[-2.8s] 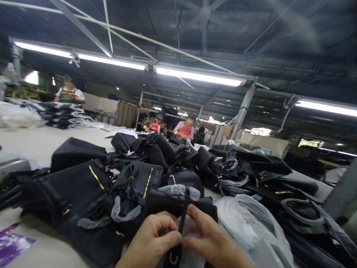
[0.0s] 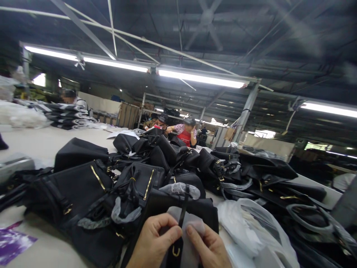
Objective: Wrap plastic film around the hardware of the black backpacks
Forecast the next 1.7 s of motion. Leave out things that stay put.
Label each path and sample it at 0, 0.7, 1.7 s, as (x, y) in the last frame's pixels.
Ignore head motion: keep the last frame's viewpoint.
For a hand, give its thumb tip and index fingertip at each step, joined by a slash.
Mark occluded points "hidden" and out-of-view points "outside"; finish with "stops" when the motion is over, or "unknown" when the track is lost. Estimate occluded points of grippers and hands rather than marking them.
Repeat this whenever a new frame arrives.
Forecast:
black backpack with gold-clasp strap: (178, 234) (178, 241) (183, 241)
translucent plastic film sheet: (188, 232) (181, 230) (177, 224)
left hand: (182, 229)/(178, 239) (176, 228)/(164, 194) (183, 253)/(176, 232)
right hand: (187, 227)/(181, 229) (188, 219)/(179, 214) (187, 219)/(184, 212)

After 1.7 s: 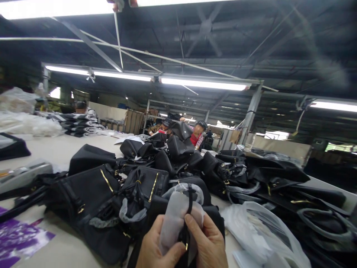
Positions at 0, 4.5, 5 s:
translucent plastic film sheet: (178, 222) (191, 238) (190, 236)
left hand: (183, 247)/(178, 229) (187, 243)/(184, 247) (188, 246)/(182, 247)
right hand: (187, 216)/(185, 211) (195, 240)/(188, 235) unknown

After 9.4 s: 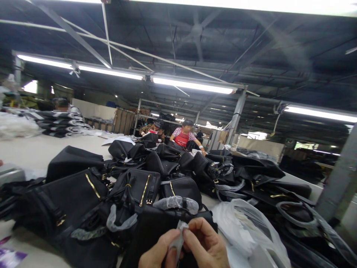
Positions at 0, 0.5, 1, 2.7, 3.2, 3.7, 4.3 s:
black backpack with gold-clasp strap: (174, 240) (172, 241) (172, 246) hidden hidden (173, 238) (168, 235)
translucent plastic film sheet: (178, 240) (177, 244) (181, 254) hidden hidden (182, 246) (182, 245)
small piece of clear tape: hidden hidden hidden outside outside outside (181, 221)
right hand: (183, 228)/(186, 236) (182, 228)/(177, 228) (180, 221)/(183, 236) outside outside unknown

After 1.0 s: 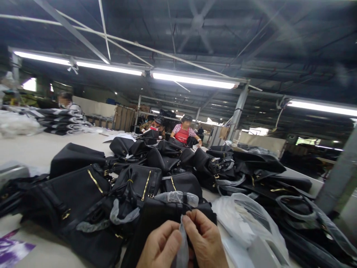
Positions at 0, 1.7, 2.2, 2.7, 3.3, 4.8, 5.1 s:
black backpack with gold-clasp strap: (174, 237) hidden hidden (175, 229) (170, 227) (169, 226) (168, 230)
translucent plastic film sheet: (182, 244) hidden hidden (183, 237) stops
small piece of clear tape: hidden outside outside outside (182, 214) (183, 215) (182, 218)
right hand: (181, 214)/(184, 228) outside outside unknown

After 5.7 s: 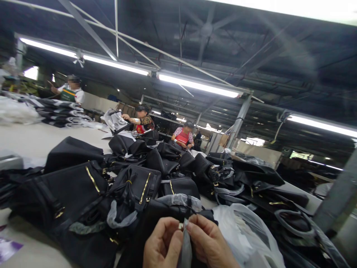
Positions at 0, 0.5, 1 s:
translucent plastic film sheet: (186, 244) (181, 246) (174, 240)

